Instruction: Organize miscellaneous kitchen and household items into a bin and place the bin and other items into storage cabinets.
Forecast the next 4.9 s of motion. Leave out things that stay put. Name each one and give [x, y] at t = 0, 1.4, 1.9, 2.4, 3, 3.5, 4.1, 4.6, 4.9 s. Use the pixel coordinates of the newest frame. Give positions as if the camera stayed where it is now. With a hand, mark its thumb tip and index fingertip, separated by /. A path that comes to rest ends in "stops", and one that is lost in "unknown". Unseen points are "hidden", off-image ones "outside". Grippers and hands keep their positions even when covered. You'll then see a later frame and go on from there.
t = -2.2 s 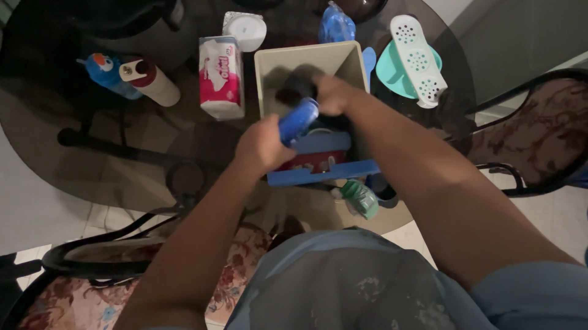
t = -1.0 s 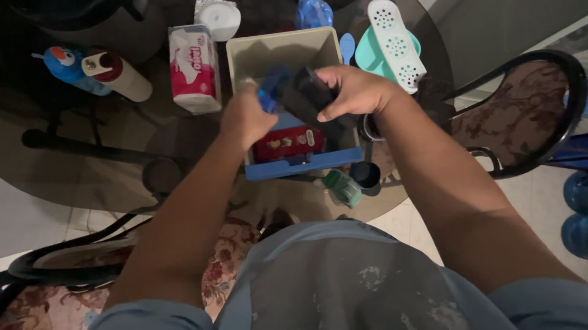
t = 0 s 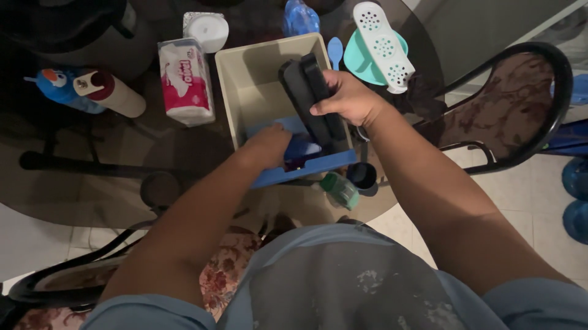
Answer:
dark blue oblong case: [300, 148] [295, 125] [295, 126] [275, 109] [240, 69] [251, 75] [253, 78] [271, 89] [288, 113]
large black cutlery case: [311, 96] [330, 85] [331, 84] [302, 96] [262, 139] [263, 140] [267, 143] [285, 142] [285, 142]
light blue oblong case: [280, 126] [302, 136] [306, 135] [285, 107] [250, 61] [254, 60] [257, 62] [280, 77] [293, 121]
left hand: [281, 167]/[285, 143] [285, 146]/[279, 122] [288, 151]/[281, 126] [282, 127]/[273, 104] [260, 95]/[233, 78] [265, 98]/[242, 85] [264, 100]/[242, 86] [272, 109]/[254, 89] [275, 132]/[272, 109]
right hand: [315, 113]/[304, 92] [326, 81]/[328, 71] [328, 80]/[329, 68] [314, 113]/[298, 86] [288, 143]/[270, 131] [275, 154]/[267, 134] [275, 146]/[271, 135] [305, 106]/[302, 103] [335, 97]/[331, 85]

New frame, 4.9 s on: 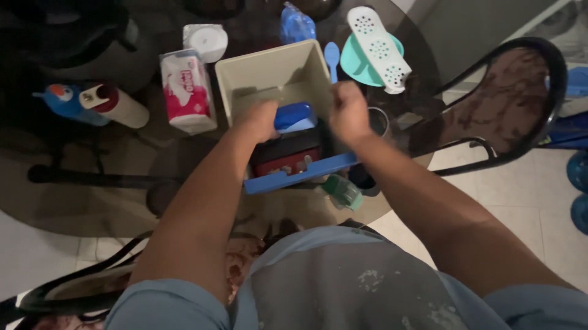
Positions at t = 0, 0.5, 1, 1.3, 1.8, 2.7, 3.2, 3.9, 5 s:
dark blue oblong case: [290, 116] [289, 113] [289, 118] [288, 105] [277, 97] [271, 100] [279, 110] [296, 145] [225, 130]
light blue oblong case: [298, 126] [300, 124] [300, 126] [266, 144] stops
left hand: [277, 136]/[274, 113] [277, 136]/[276, 117] [273, 138]/[274, 116] [278, 130]/[275, 105] [290, 121]/[268, 104] [277, 117]/[269, 104] [284, 127]/[272, 110] [293, 163]/[283, 140] [239, 142]/[214, 139]
right hand: [338, 101]/[334, 88] [328, 110]/[324, 93] [328, 111]/[325, 99] [328, 112]/[322, 99] [325, 115]/[320, 102] [331, 112]/[330, 103] [364, 108]/[363, 105] [383, 114]/[384, 110] [317, 100]/[332, 92]

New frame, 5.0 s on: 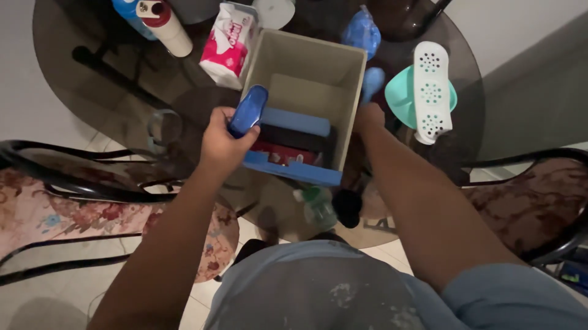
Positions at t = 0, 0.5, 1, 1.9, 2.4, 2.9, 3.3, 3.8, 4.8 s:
dark blue oblong case: [248, 112] [219, 111] [226, 128] [248, 136] [238, 119] [235, 118] [232, 115] [232, 129] [228, 120]
blue plastic spoon: [372, 85] [319, 81] [261, 166] [260, 175] stops
slim black case: hidden hidden hidden hidden [365, 131] [373, 115] [323, 116] [259, 165] [256, 164]
left hand: [256, 128]/[236, 116] [247, 120]/[225, 108] [251, 131]/[232, 116] [263, 139]/[247, 118] [256, 124]/[237, 110] [253, 125]/[235, 110] [252, 121]/[233, 109] [264, 138]/[244, 125] [258, 127]/[232, 113]
right hand: [347, 119]/[364, 118] [341, 119]/[352, 99] [303, 177]/[298, 165] [312, 127]/[308, 123] [360, 143]/[374, 142] [370, 124]/[385, 118] [331, 120]/[347, 102] [292, 166]/[286, 140] [282, 164]/[277, 142]

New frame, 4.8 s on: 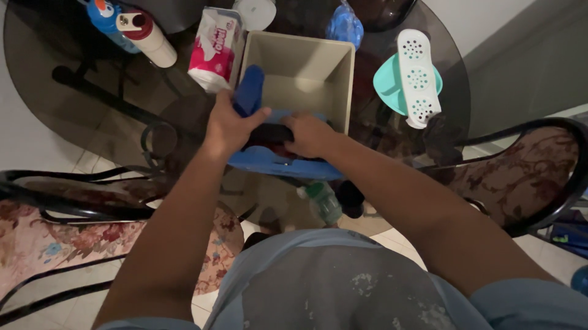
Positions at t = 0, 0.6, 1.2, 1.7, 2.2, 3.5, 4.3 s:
dark blue oblong case: [248, 91] [301, 113] [300, 120] [319, 119] [300, 148] stops
slim black case: [276, 135] [314, 137] stops
left hand: [265, 108]/[237, 97] [296, 107]/[293, 98] [292, 121]/[282, 117] [330, 120]/[321, 107] [371, 141]/[363, 139] [349, 188]/[349, 152] [349, 167]/[344, 155]
right hand: [288, 146]/[282, 125] [323, 106]/[316, 90] [318, 117]/[311, 112] [368, 108]/[364, 98] [396, 167]/[395, 162] [360, 150]/[372, 123] [356, 144]/[358, 124]

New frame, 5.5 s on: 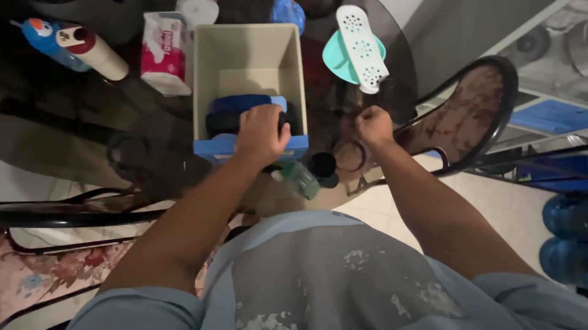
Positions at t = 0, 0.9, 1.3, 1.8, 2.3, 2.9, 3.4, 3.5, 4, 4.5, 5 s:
blue and black cup: [322, 165] [322, 163] [345, 154] [346, 142] [323, 58] [276, 86] [281, 83] [282, 85] [319, 67] [290, 73] [226, 56]
gray plastic ring: [349, 155] [349, 155] [343, 156] [339, 145] [305, 56] [255, 88] [258, 87] [259, 87] [298, 64] [287, 98] [241, 38]
gray plastic ring with tab: [128, 152] [128, 152] [128, 152] [128, 152] [128, 152] [147, 151] [160, 151] [159, 147] [146, 99] [271, 52] [248, 39]
blue lid in plastic bag: [288, 13] [288, 13] [288, 13] [288, 13] [288, 13] [288, 13] [288, 13] [288, 13] [288, 13] [288, 13] outside
left hand: [287, 127]/[280, 109] [282, 123]/[273, 107] [279, 123]/[269, 106] [280, 124]/[270, 107] [271, 114]/[263, 100] [213, 134]/[203, 122] [198, 157]/[183, 154] [189, 151]/[182, 148] [171, 116]/[164, 115] [270, 46]/[277, 53] [217, 37]/[221, 31]
right hand: [360, 117]/[361, 118] [330, 158]/[334, 154] [355, 149]/[359, 141] [360, 138]/[362, 131] [323, 56]/[316, 45] [267, 84]/[261, 73] [270, 82]/[265, 73] [271, 84]/[265, 74] [313, 66]/[308, 56] [301, 59]/[298, 47] outside

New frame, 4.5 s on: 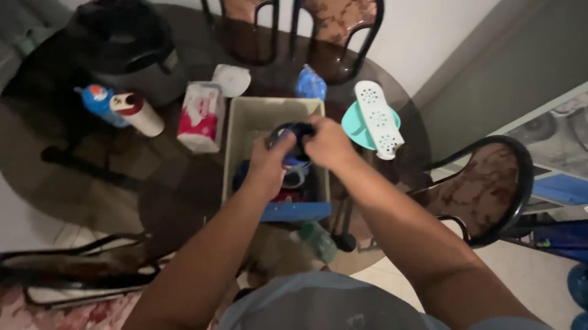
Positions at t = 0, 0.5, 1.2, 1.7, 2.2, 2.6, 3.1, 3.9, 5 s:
blue and black cup: [296, 144] [239, 117] [234, 114] [223, 121] [205, 135] [208, 139] [219, 138] [310, 171] [267, 205]
gray plastic ring: [294, 172] [253, 114] [246, 107] [241, 118] [219, 130] [221, 134] [232, 133] [327, 170] [283, 195]
gray plastic ring with tab: [281, 139] [259, 119] [253, 112] [249, 121] [228, 133] [231, 138] [240, 136] [335, 173] [291, 196]
blue lid in plastic bag: [311, 84] [308, 61] [325, 52] [292, 79] [265, 128] [271, 136] [269, 139] [279, 149] [279, 149]
green lid in plastic bag: [316, 240] [316, 240] [316, 240] [316, 240] [316, 240] [316, 240] [316, 240] [316, 240] [344, 220]
left hand: [280, 130]/[285, 134] [231, 116]/[234, 109] [226, 108]/[228, 103] [214, 117]/[223, 108] [191, 132]/[201, 126] [197, 135]/[203, 130] [210, 134]/[212, 126] [302, 166]/[305, 168] [257, 196]/[268, 190]
right hand: [307, 137]/[305, 126] [322, 70]/[327, 73] [335, 65]/[329, 66] [311, 90]/[305, 87] [279, 129]/[277, 132] [278, 130]/[285, 136] [279, 128]/[281, 133] [351, 159]/[348, 157] [358, 225]/[347, 210]

